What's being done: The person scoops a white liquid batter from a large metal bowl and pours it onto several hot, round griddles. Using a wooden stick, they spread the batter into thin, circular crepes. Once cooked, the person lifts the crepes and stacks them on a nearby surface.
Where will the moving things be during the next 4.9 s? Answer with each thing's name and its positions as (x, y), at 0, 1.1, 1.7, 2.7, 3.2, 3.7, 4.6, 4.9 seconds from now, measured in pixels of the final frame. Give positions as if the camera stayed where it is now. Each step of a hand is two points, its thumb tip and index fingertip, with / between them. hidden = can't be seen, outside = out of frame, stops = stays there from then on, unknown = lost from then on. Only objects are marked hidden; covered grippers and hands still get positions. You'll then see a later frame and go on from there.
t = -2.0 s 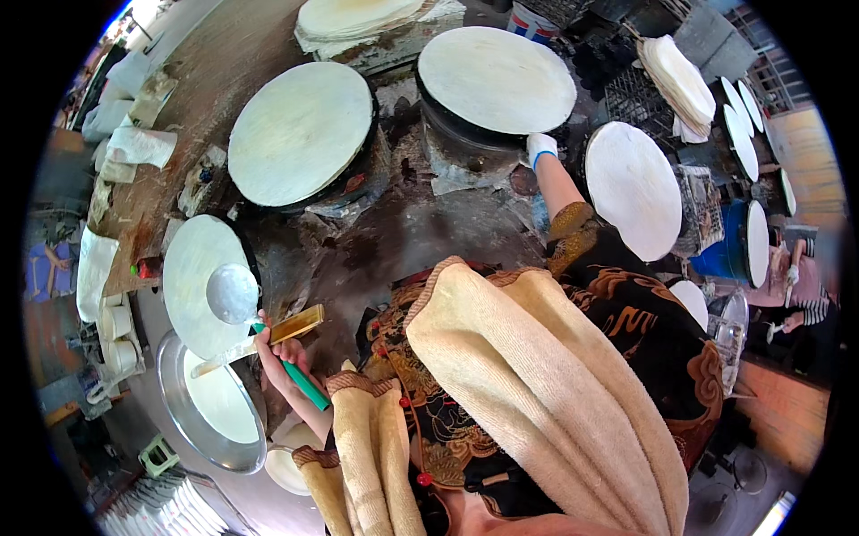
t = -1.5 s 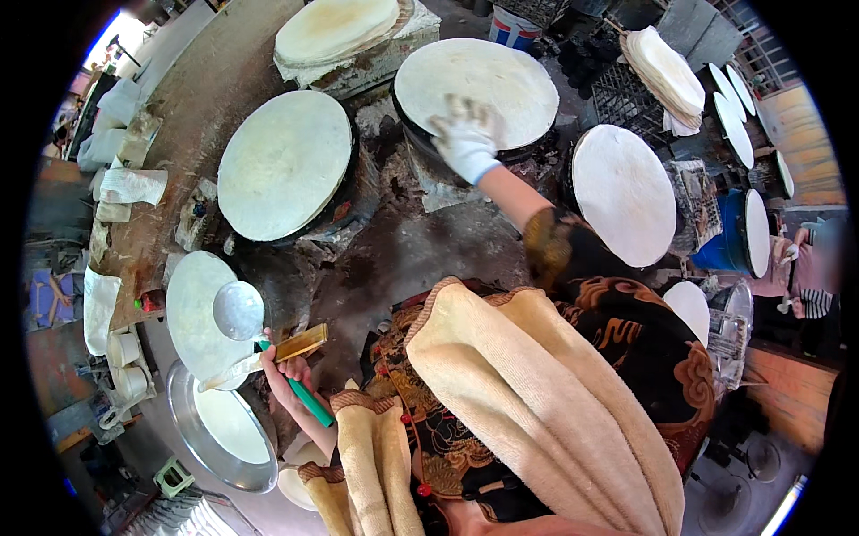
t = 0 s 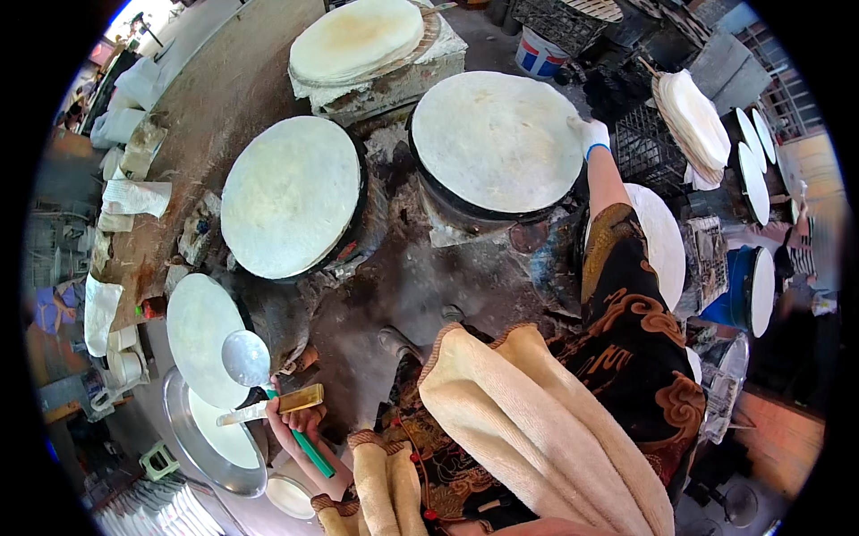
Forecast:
metal ladle with green handle: (270, 391) (222, 355) (228, 362) (220, 417) (244, 443) (259, 436) (155, 511) (184, 459)
long flat wooden spreader stick: (268, 407) (221, 371) (226, 377) (199, 414) (231, 431) (248, 426) (140, 473) (196, 409)
thin round pale crepe: (497, 142) outside (354, 42) stops
left hand: (269, 399)/(270, 377) (226, 362)/(224, 345) (229, 365)/(228, 353) (220, 423)/(230, 412) (247, 446)/(253, 448) (258, 433)/(262, 437) (152, 507)/(157, 507) (180, 457)/(180, 456)
right hand: (570, 120)/(581, 121) outside (361, 67)/(359, 62) (229, 409)/(224, 401) (230, 418)/(235, 413) (252, 421)/(261, 414) (152, 456)/(164, 456) (206, 398)/(221, 396)

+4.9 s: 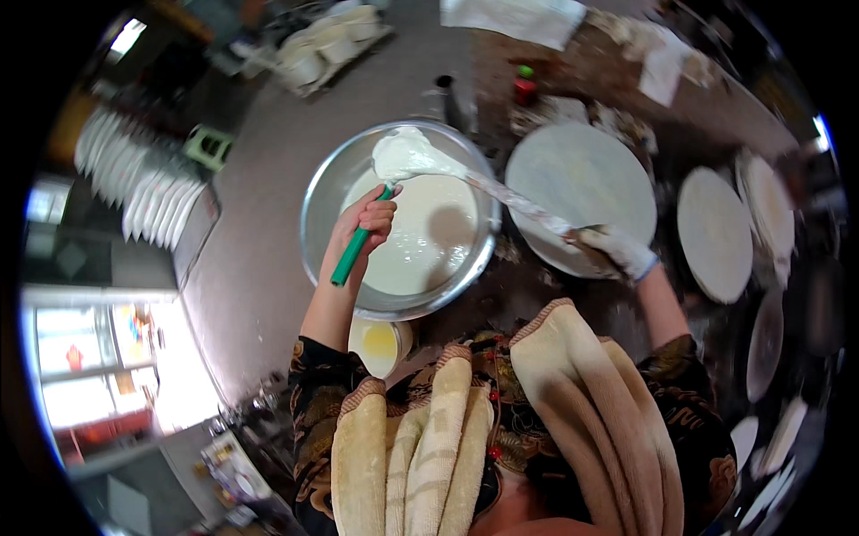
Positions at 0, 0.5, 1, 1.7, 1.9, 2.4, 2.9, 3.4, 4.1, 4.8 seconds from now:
metal ladle with green handle: (385, 193) (650, 208) (754, 347) (766, 361) (767, 359) (768, 356) (768, 356) (770, 358) (767, 351) (771, 322)
long flat wooden spreader stick: (517, 204) (697, 307) (728, 380) (730, 446) (730, 446) (723, 448) (725, 455) (740, 438) (737, 399) (766, 360)
left hand: (382, 184)/(393, 187) (640, 193)/(653, 211) (757, 339)/(755, 353) (769, 362)/(765, 367) (770, 356)/(765, 364) (772, 355)/(766, 363) (771, 357)/(767, 363) (773, 359)/(768, 365) (766, 352)/(769, 352) (765, 313)/(775, 323)
right hand: (581, 230)/(571, 242) (685, 380)/(699, 365) (702, 412)/(693, 401) (706, 456)/(705, 459) (707, 454)/(706, 456) (712, 457)/(705, 453) (719, 463)/(705, 458) (722, 441)/(714, 438) (721, 406)/(714, 406) (750, 367)/(741, 367)

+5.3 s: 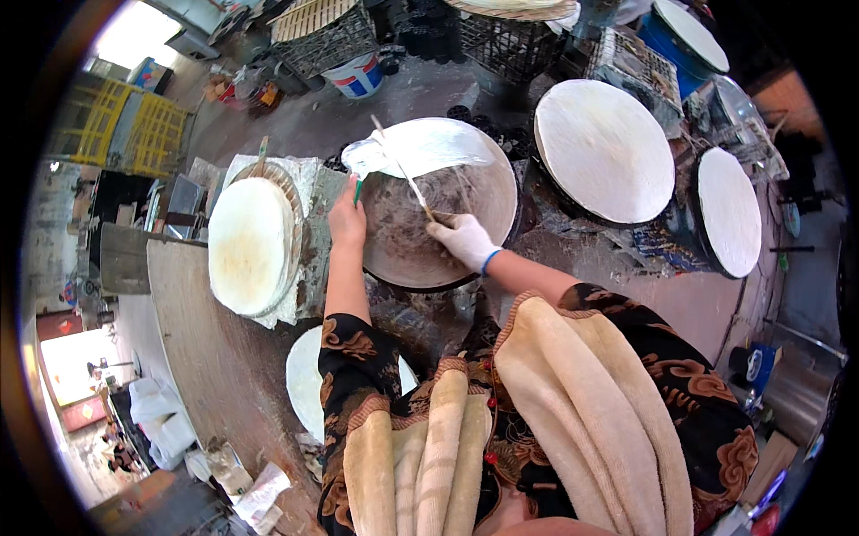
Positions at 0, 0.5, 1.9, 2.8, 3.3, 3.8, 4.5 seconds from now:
metal ladle with green handle: (360, 178) (352, 212) (399, 316) (414, 341) (352, 441) (342, 422) (353, 421)
long flat wooden spreader stick: (407, 174) (401, 190) (418, 167) (439, 217) (446, 214) (471, 210) (418, 251)
left hand: (358, 203)/(353, 175) (354, 238)/(343, 211) (414, 332)/(392, 324) (431, 349)/(400, 350) (353, 439)/(344, 421) (348, 428)/(337, 403) (351, 426)/(343, 403)
right hand: (434, 226)/(437, 223) (452, 230)/(450, 223) (457, 149)/(446, 149) (477, 158)/(468, 162) (481, 133)/(470, 139) (521, 127)/(510, 130) (486, 285)/(487, 270)

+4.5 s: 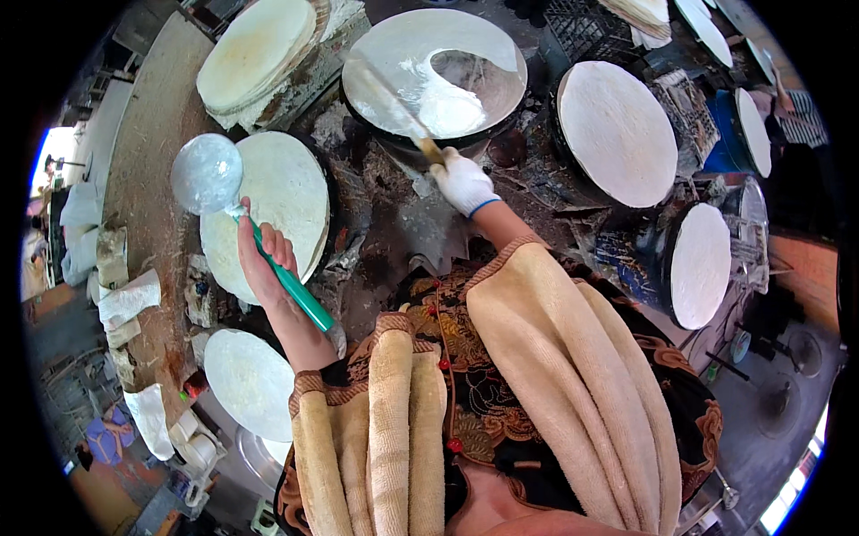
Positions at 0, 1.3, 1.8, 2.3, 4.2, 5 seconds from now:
metal ladle with green handle: (244, 220) (271, 169) (295, 164) (312, 171) (380, 83) (280, 294)
long flat wooden spreader stick: (397, 107) (495, 77) (491, 57) (477, 78) (445, 85) (269, 303)
left hand: (239, 221)/(246, 199) (266, 179)/(278, 153) (291, 174)/(302, 149) (311, 176)/(324, 159) (380, 69)/(391, 73) (286, 295)/(290, 287)
right hand: (441, 168)/(450, 161) (540, 133)/(545, 134) (511, 103)/(521, 98) (501, 107)/(494, 106) (480, 134)/(481, 122) (307, 292)/(311, 289)

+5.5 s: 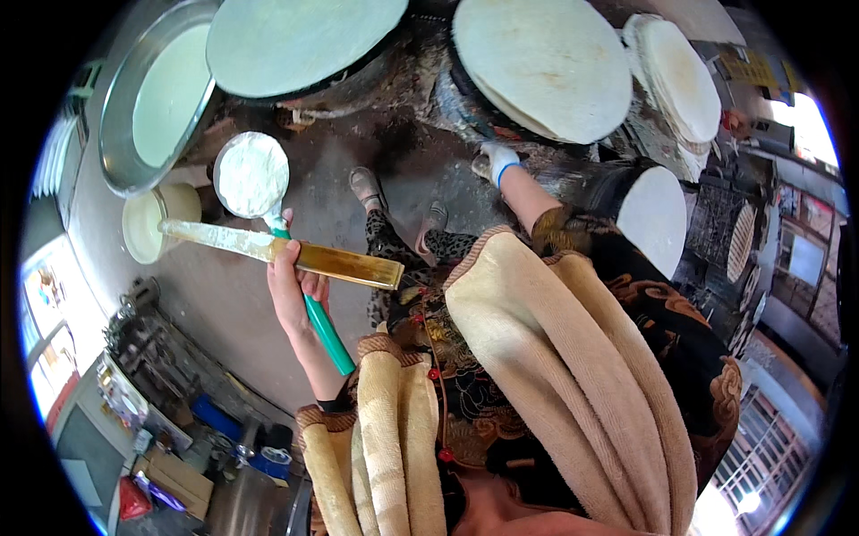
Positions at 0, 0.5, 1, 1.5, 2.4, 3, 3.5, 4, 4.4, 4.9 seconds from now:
metal ladle with green handle: (279, 230) (290, 267) (289, 269) (281, 239) (364, 184) (447, 220) (370, 203) (150, 177) (149, 211) (138, 197)
long flat wooden spreader stick: (279, 251) (291, 284) (290, 285) (279, 253) (343, 209) (426, 252) (365, 231) (104, 180) (156, 182) (142, 207)
thin round crepe with browned spots: (542, 64) (542, 64) (542, 64) (542, 64) (753, 115) (700, 103) (711, 103) stops
left hand: (291, 238)/(288, 210) (300, 275)/(294, 255) (300, 275)/(294, 255) (296, 237)/(292, 212) (373, 207)/(382, 158) (439, 247)/(457, 209) (391, 212)/(401, 161) (146, 176)/(171, 172) (152, 211)/(159, 217) (138, 190)/(143, 194)
right hand: (480, 146)/(477, 148) (490, 129)/(484, 131) (491, 126)/(489, 127) (487, 166)/(495, 160) (797, 199)/(789, 182) (707, 149)/(701, 152) (718, 162)/(708, 159) (169, 210)/(166, 180) (175, 183)/(191, 170) (163, 218)/(176, 217)

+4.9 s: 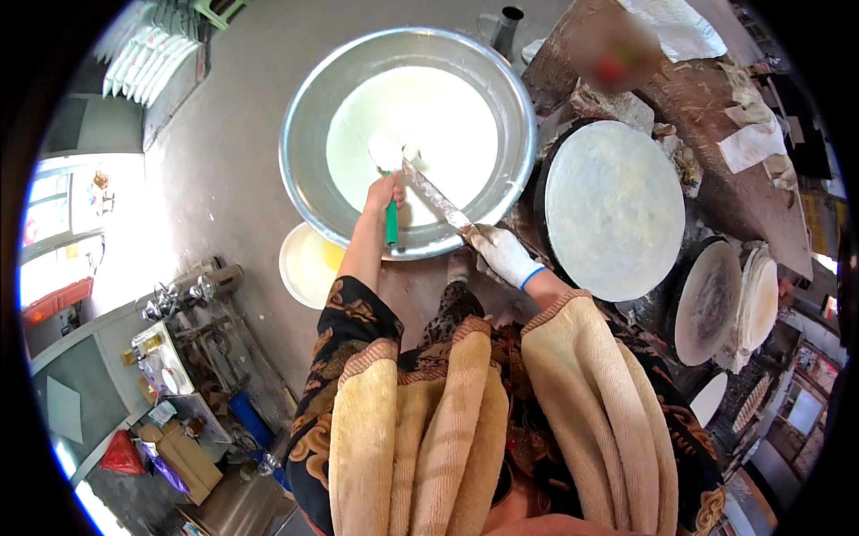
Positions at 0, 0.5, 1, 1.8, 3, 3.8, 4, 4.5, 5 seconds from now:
metal ladle with green handle: (389, 177) outside (364, 115) (723, 287) (726, 262) (703, 226) (700, 235) (677, 244) (650, 265)
long flat wooden spreader stick: (440, 204) (443, 20) (512, 152) (681, 340) (712, 306) (708, 319) (708, 309) (709, 296) (724, 278)
left hand: (395, 172)/(395, 179) outside (365, 103)/(376, 108) (727, 289)/(723, 294) (714, 251)/(731, 262) (687, 221)/(706, 220) (683, 231)/(704, 228) (660, 250)/(677, 239) (634, 276)/(651, 260)
right hand: (473, 235)/(469, 239) (545, 124)/(509, 120) (575, 203)/(557, 209) (650, 382)/(641, 376) (694, 321)/(690, 314) (693, 348)/(690, 340) (690, 339)/(687, 330) (706, 330)/(698, 323) (718, 319)/(712, 312)

